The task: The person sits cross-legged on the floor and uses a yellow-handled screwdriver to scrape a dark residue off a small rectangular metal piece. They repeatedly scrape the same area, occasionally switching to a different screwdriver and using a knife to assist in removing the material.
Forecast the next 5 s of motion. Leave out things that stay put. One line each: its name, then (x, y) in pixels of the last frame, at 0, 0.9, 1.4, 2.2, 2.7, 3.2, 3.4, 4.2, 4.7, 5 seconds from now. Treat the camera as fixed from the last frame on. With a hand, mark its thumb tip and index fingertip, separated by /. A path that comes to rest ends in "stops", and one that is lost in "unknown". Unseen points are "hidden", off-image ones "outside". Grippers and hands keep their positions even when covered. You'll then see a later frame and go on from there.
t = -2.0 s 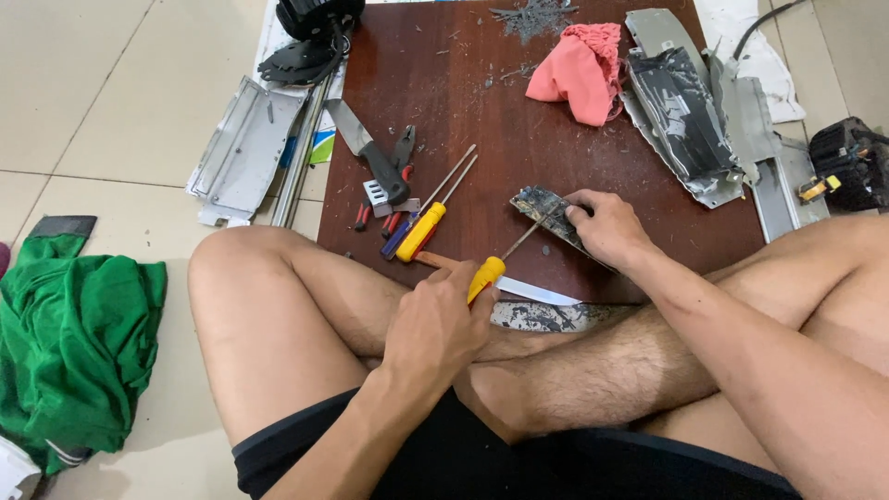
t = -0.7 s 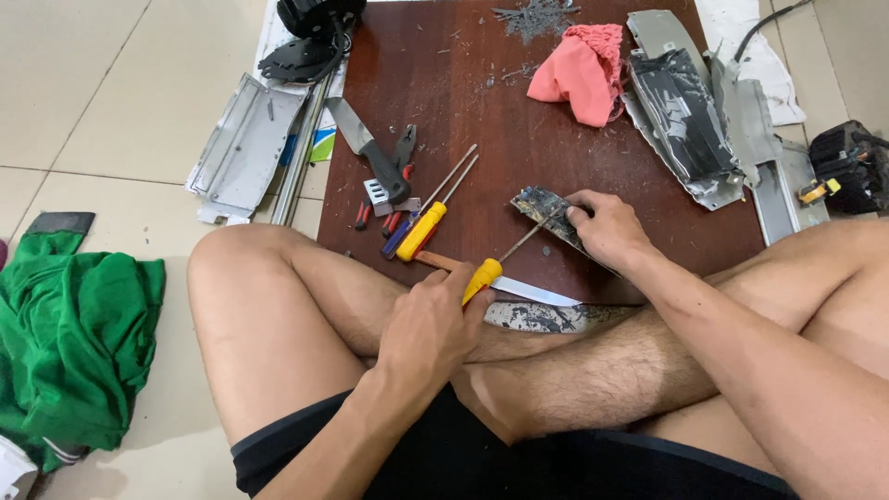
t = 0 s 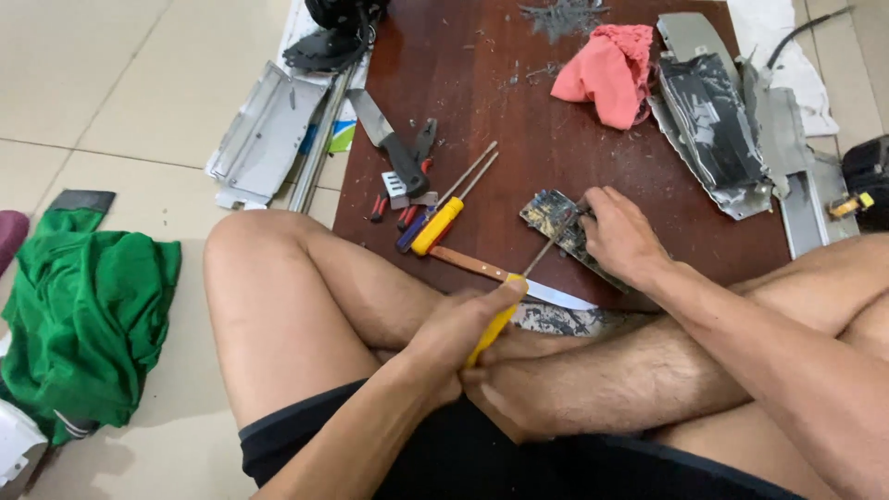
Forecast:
large yellow and red screwdriver: (520, 282) (490, 252) (494, 163) (530, 171) stops
residue-covered rectangular circuit board: (572, 233) (573, 231) (586, 222) (596, 226) (591, 224) (601, 231) (601, 231) (594, 222) (587, 214) (582, 232)
blue-handled screwdriver: (444, 199) (444, 199) (444, 199) (435, 184) (433, 195) (417, 184) (417, 174) (493, 233) (557, 219) hidden
wooden-handled knife: (510, 278) (510, 278) (510, 278) (510, 278) (510, 278) (482, 243) (490, 251) (451, 197) stops
left hand: (508, 296)/(504, 308) (487, 288)/(471, 264) (502, 256)/(502, 235) (442, 227)/(404, 212) (442, 240)/(405, 215) (426, 221)/(382, 203) (421, 199)/(412, 206) (491, 252)/(486, 243) (527, 254)/(525, 252) (532, 221)/(539, 226)
right hand: (588, 223)/(587, 212) (589, 219)/(593, 207) (598, 201)/(602, 195) (585, 239)/(609, 200) (572, 252)/(602, 188) (493, 255)/(486, 226) (478, 252)/(472, 237) (582, 249)/(606, 205) (588, 232)/(588, 211) (587, 242)/(584, 231)

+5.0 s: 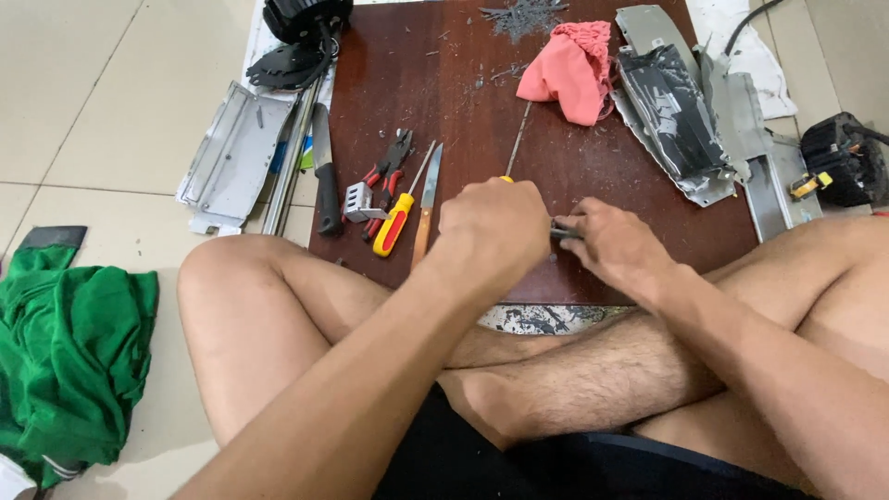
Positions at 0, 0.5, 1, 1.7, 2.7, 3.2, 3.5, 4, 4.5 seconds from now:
left hand: (509, 227)/(517, 232) (559, 256)/(557, 251) (524, 236)/(527, 245) (503, 256)/(502, 252) (507, 272)/(510, 273) (496, 265)/(485, 260) (498, 309)/(493, 303) (480, 319)/(491, 313) (482, 322)/(497, 316)
right hand: (569, 242)/(566, 232) (557, 247)/(569, 257) (574, 242)/(579, 245) (557, 279)/(577, 231) (551, 258)/(570, 228) (604, 213)/(592, 184) (546, 231)/(576, 226) (546, 217)/(557, 212) (552, 179)/(555, 163)

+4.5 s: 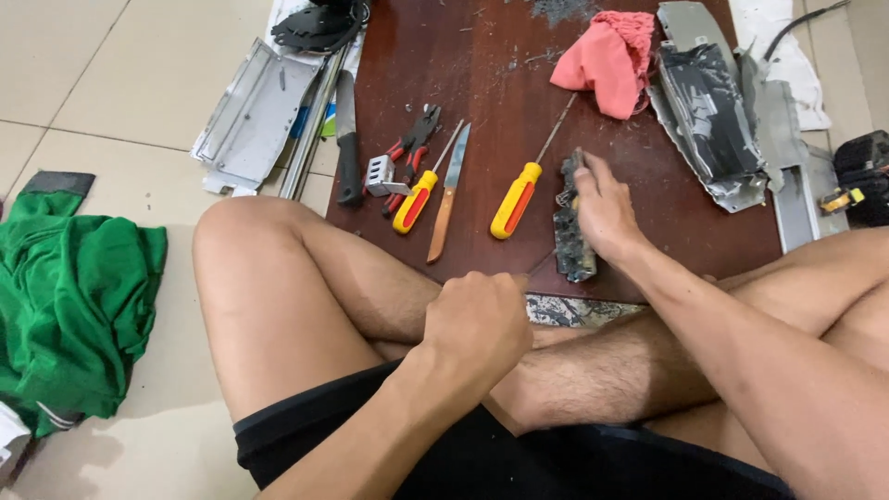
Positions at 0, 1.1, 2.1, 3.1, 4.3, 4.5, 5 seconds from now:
blue-handled screwdriver: (532, 271) (542, 301) (554, 284) stops
left hand: (500, 308)/(514, 303) (529, 354)/(531, 306) (561, 330)/(548, 314) (559, 349)/(564, 322) (549, 327)/(538, 314) (548, 326)/(538, 312) (571, 327)/(550, 317)
right hand: (579, 169)/(581, 154) (585, 167)/(578, 158) (603, 169)/(594, 162) stops

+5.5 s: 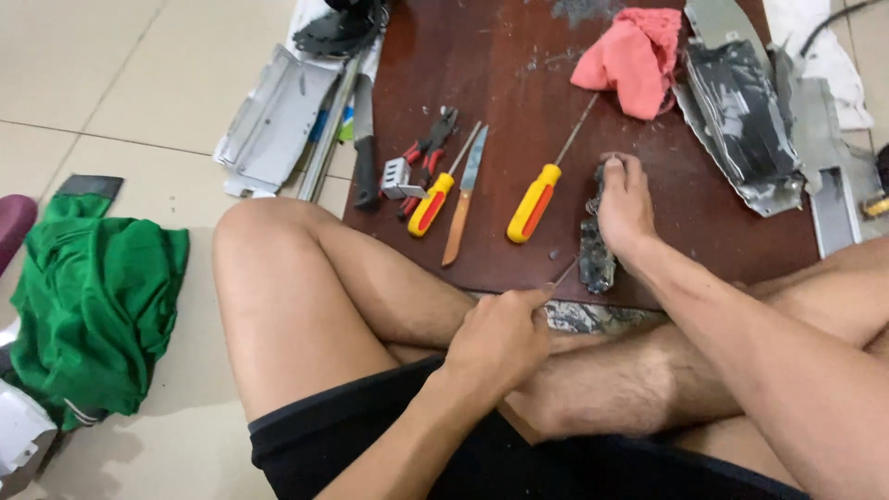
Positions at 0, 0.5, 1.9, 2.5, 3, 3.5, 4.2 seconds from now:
residue-covered rectangular circuit board: (594, 231) (596, 230) (588, 199) (591, 203) stops
blue-handled screwdriver: (554, 285) (543, 292) (515, 282) (550, 281) (549, 282) (548, 288) (563, 275)
left hand: (530, 310)/(556, 303) (525, 313)/(542, 298) (505, 308)/(522, 290) (536, 299)/(551, 301) (536, 307)/(552, 300) (538, 311)/(548, 284) (541, 309)/(563, 288)
right hand: (611, 159)/(611, 156) (610, 159)/(609, 155) (601, 246)/(616, 215) (601, 259)/(620, 215) (602, 258)/(621, 218) (608, 259)/(621, 223) (611, 257)/(622, 212)

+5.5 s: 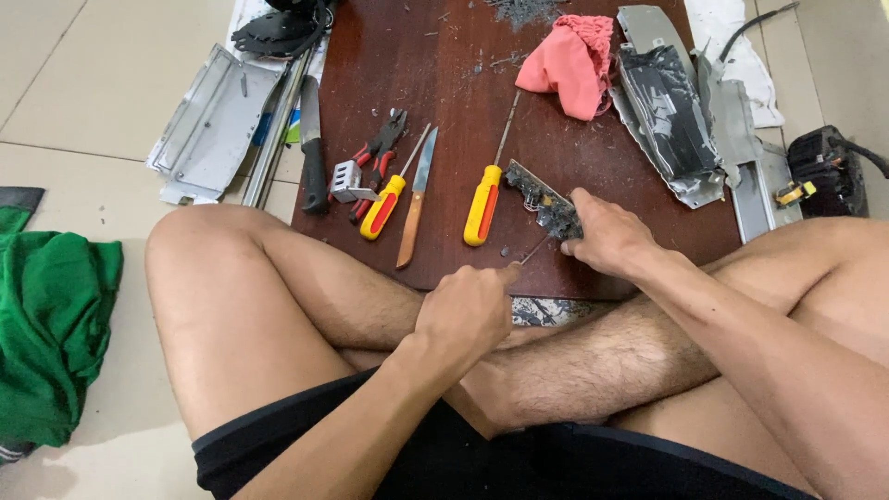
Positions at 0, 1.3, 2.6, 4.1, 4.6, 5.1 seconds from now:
large yellow and red screwdriver: (495, 168) (495, 168) (495, 168) (513, 242) (512, 254) (512, 257)
residue-covered rectangular circuit board: (546, 203) (551, 205) (550, 194) (572, 233) stops
blue-handled screwdriver: (518, 265) (524, 269) (519, 249) (455, 235) stops
left hand: (494, 297)/(520, 272) (518, 280)/(524, 265) (485, 280)/(508, 253) (496, 272)/(485, 262) (491, 284)/(486, 263) (491, 287)/(486, 265)
right hand: (567, 252)/(581, 223) (574, 252)/(582, 220) (563, 236)/(581, 214) (579, 220)/(586, 208) (585, 216)/(586, 206) (586, 217)/(585, 207)

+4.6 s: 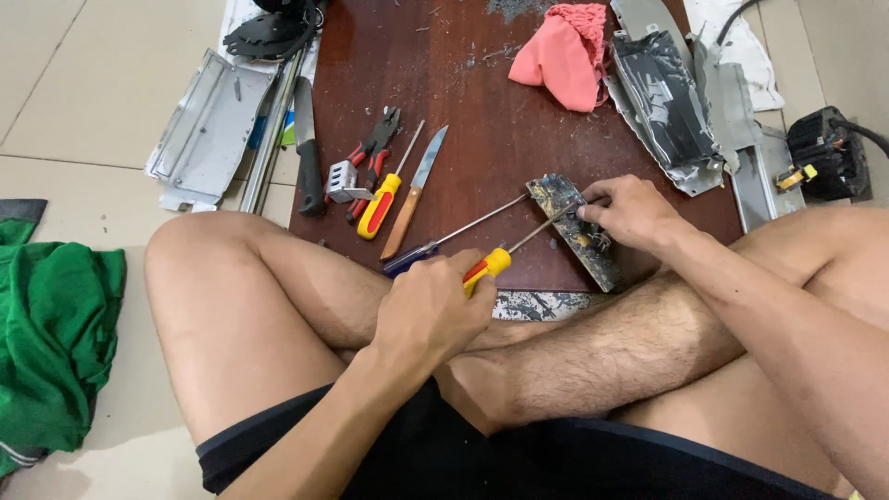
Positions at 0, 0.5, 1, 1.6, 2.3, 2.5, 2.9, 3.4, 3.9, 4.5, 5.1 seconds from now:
large yellow and red screwdriver: (504, 254) (504, 257) (503, 256) (528, 250) (504, 258) (503, 260) (441, 213) (432, 183) (440, 184) (440, 186) (438, 179)
residue-covered rectangular circuit board: (576, 232) (575, 233) (576, 232) (587, 232) (578, 240) (581, 238) (574, 233) (577, 197) (568, 210) (576, 199) (627, 183)
left hand: (485, 285)/(481, 263) (485, 288)/(481, 265) (484, 286)/(477, 266) (498, 251)/(513, 274) (489, 264)/(495, 279) (473, 259)/(486, 285) (436, 241)/(431, 219) (438, 234)/(431, 213) (434, 246)/(431, 235) (433, 243)/(432, 234) (415, 190)/(399, 192)
right hand: (582, 211)/(584, 201) (583, 212)/(583, 202) (583, 213)/(583, 202) (593, 212)/(581, 204) (585, 227)/(582, 209) (588, 225)/(584, 208) (579, 221)/(585, 205) (584, 188)/(592, 183) (579, 206)/(569, 185) (583, 204)/(574, 183) (638, 142)/(601, 160)

